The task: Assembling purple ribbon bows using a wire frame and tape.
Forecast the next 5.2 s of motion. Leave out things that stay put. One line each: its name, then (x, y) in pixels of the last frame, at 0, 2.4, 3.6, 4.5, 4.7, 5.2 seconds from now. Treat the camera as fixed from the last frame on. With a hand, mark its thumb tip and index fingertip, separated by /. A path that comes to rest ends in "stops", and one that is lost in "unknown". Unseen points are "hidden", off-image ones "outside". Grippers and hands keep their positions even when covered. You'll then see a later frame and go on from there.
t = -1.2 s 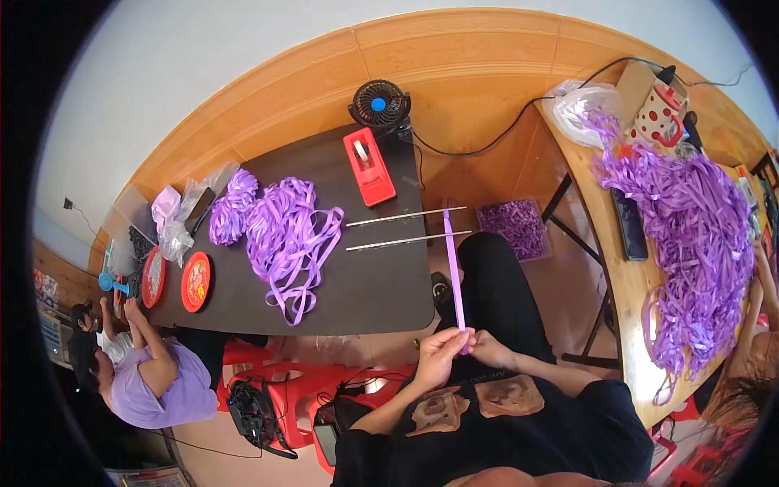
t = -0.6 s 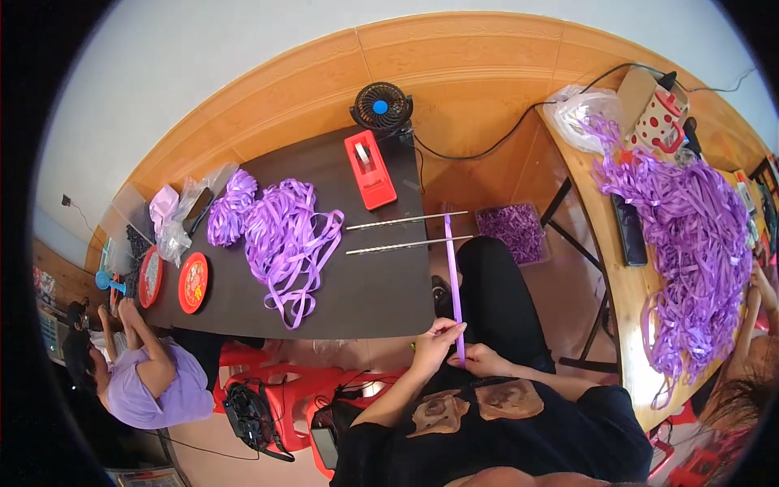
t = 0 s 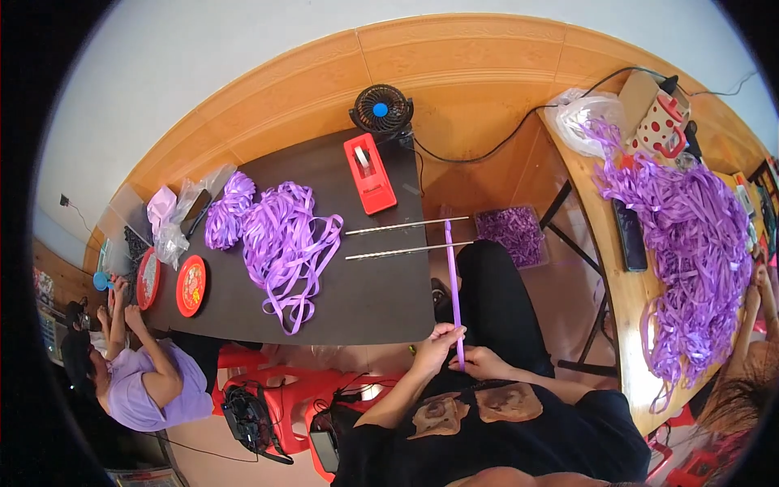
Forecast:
purple satin ribbon: (454, 290) (448, 207) (456, 271) stops
left hand: (459, 329)/(462, 330) (461, 263)/(465, 255) (461, 299)/(466, 295) (459, 313)/(459, 314) (460, 313)/(459, 317) (460, 317)/(462, 325)
right hand: (454, 368)/(450, 366) (442, 185)/(439, 191) (475, 325)/(471, 327) (467, 344)/(457, 324) (470, 342)/(460, 325) (466, 307)/(456, 290)

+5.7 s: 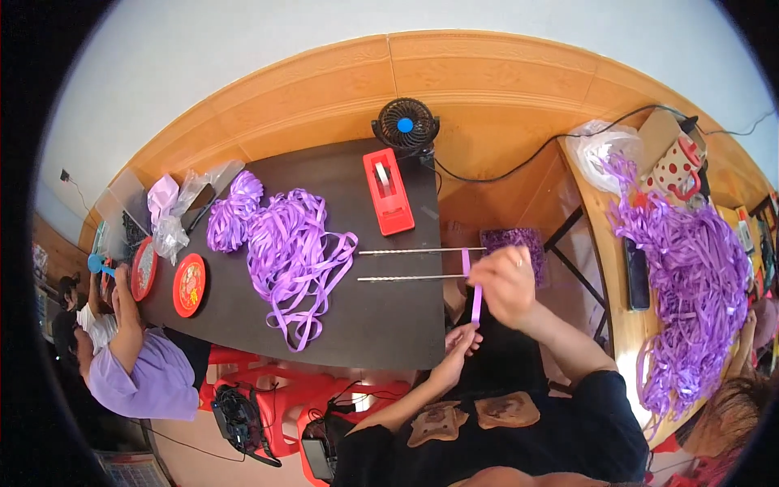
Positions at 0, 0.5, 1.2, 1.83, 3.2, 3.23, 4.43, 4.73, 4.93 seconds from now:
purple satin ribbon: (476, 290) (466, 256) (463, 267) (466, 265) (468, 271) (469, 270) (471, 276) (471, 278) (470, 270)
small piece of clear tape: hidden hidden hidden hidden hidden hidden hidden (416, 222) (432, 219)
left hand: (470, 331)/(477, 329) (466, 275)/(456, 261) (462, 288)/(471, 288) (457, 290)/(467, 276) (437, 269)/(476, 273) stops
right hand: (483, 287)/(477, 280) (457, 241)/(457, 246) (472, 286)/(466, 279) (467, 281)/(461, 284) (476, 239)/(475, 234) (464, 232)/(463, 227) (407, 223)/(412, 226) (415, 224)/(420, 223) (440, 230)/(442, 230)

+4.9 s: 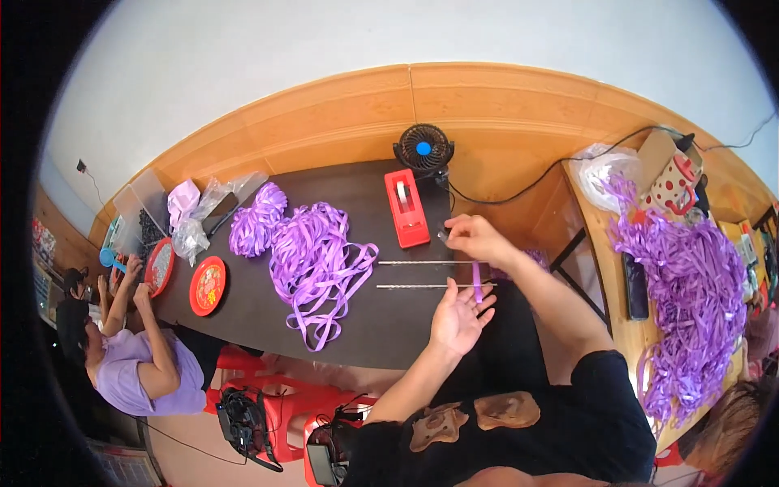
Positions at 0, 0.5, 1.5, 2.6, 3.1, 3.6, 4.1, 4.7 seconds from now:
purple satin ribbon: (477, 282) (475, 285) (475, 291) (473, 286) (475, 287) (474, 285) (474, 285) (509, 287)
small piece of clear tape: (443, 236) (469, 264) hidden hidden hidden hidden hidden hidden
left hand: (451, 279)/(484, 284) (448, 282)/(483, 287) (447, 284)/(481, 289) (447, 287)/(482, 289) (448, 287)/(483, 289) (447, 284)/(482, 287) (447, 285)/(482, 288) (466, 320)/(481, 315)
right hand: (451, 246)/(452, 246) (479, 277)/(483, 281) (473, 280)/(481, 280) (468, 285)/(461, 284) (469, 277)/(460, 268) (486, 258)/(463, 253) (487, 282)/(467, 260) (509, 258)/(495, 246)

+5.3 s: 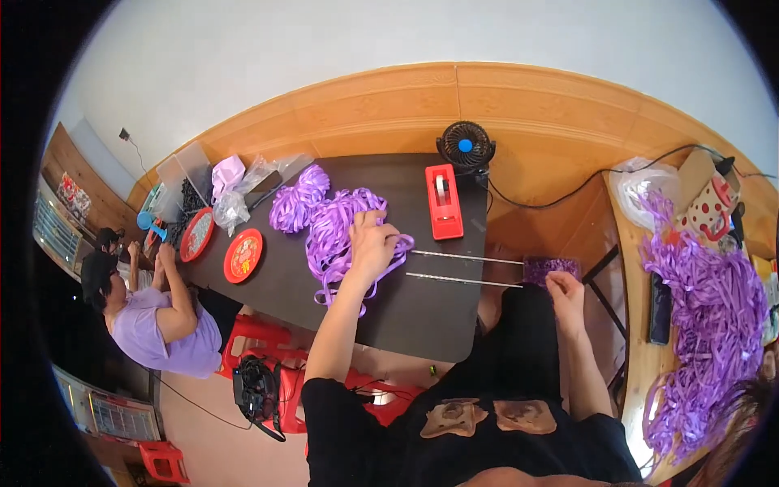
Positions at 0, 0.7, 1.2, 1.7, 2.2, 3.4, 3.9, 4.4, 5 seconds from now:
purple satin ribbon: (397, 247) (511, 300) (544, 330) (542, 337) (538, 328) (532, 330) (520, 288) (502, 277) (498, 311)
left hand: (394, 239)/(396, 233) (462, 300)/(474, 281) (546, 327)/(553, 318) (537, 331)/(543, 329) (530, 326)/(538, 335) (529, 341)/(536, 340) (520, 300)/(522, 292) (500, 292)/(505, 288) (497, 371)/(503, 365)
right hand: (551, 280)/(551, 275) (540, 302)/(531, 297) (554, 331)/(550, 323) (556, 335)/(556, 325) (549, 336)/(549, 311) (551, 321)/(548, 310) (533, 265)/(530, 259) (508, 261)/(505, 256) (485, 342)/(481, 345)

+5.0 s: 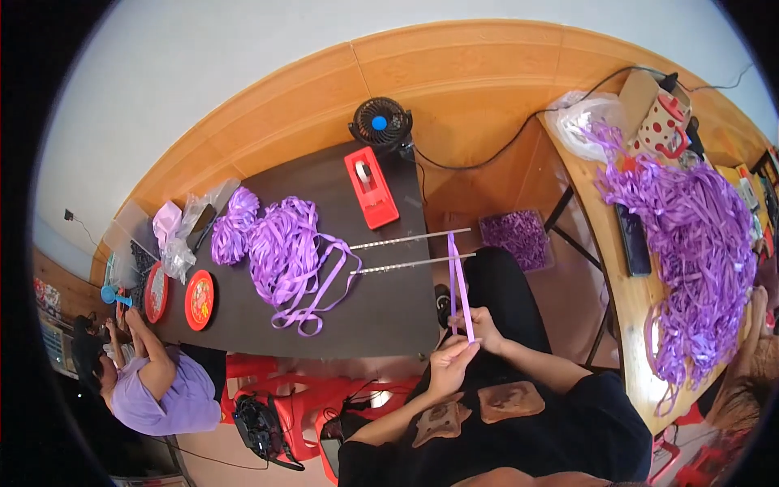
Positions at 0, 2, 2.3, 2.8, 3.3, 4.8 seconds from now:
purple satin ribbon: (459, 286) (458, 294) (458, 293) (460, 295) (443, 224) (458, 269)
left hand: (475, 348)/(479, 340) (463, 333)/(466, 337) (465, 339)/(468, 340) (455, 333)/(466, 326) (474, 305)/(480, 296) (459, 280)/(467, 275)
right hand: (456, 321)/(453, 324) (480, 316)/(474, 306) (466, 312)/(461, 297) (468, 312)/(462, 300) (443, 202)/(442, 207) (486, 319)/(483, 307)

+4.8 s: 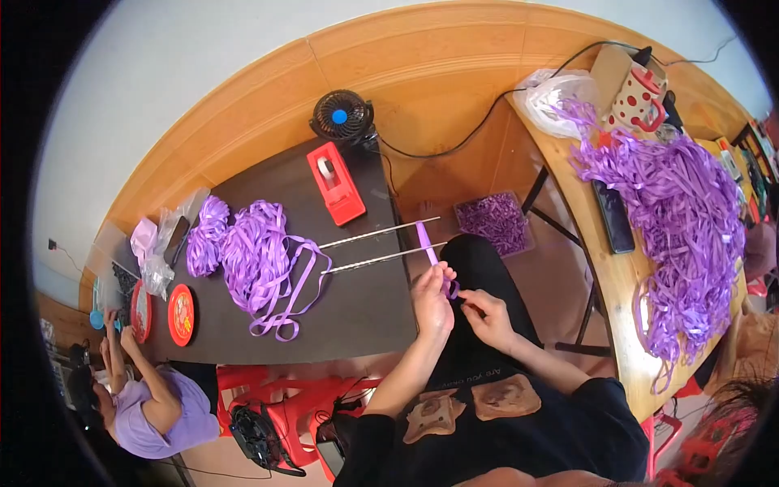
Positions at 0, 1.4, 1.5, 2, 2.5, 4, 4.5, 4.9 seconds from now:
purple satin ribbon: (433, 258) (432, 266) (433, 264) (428, 233) (422, 224) (425, 240) stops
left hand: (436, 270)/(443, 264) (441, 309)/(450, 309) (440, 311)/(451, 310) (447, 283)/(447, 272) (434, 254)/(431, 246) (421, 265)/(423, 252) (396, 249)/(437, 244) (392, 248)/(436, 247)
right hand: (467, 308)/(463, 295) (445, 298)/(435, 283) (446, 300)/(436, 284) (431, 225)/(423, 221) (412, 210)/(414, 218) (431, 261)/(422, 264) (439, 261)/(434, 265) (398, 199)/(396, 195)

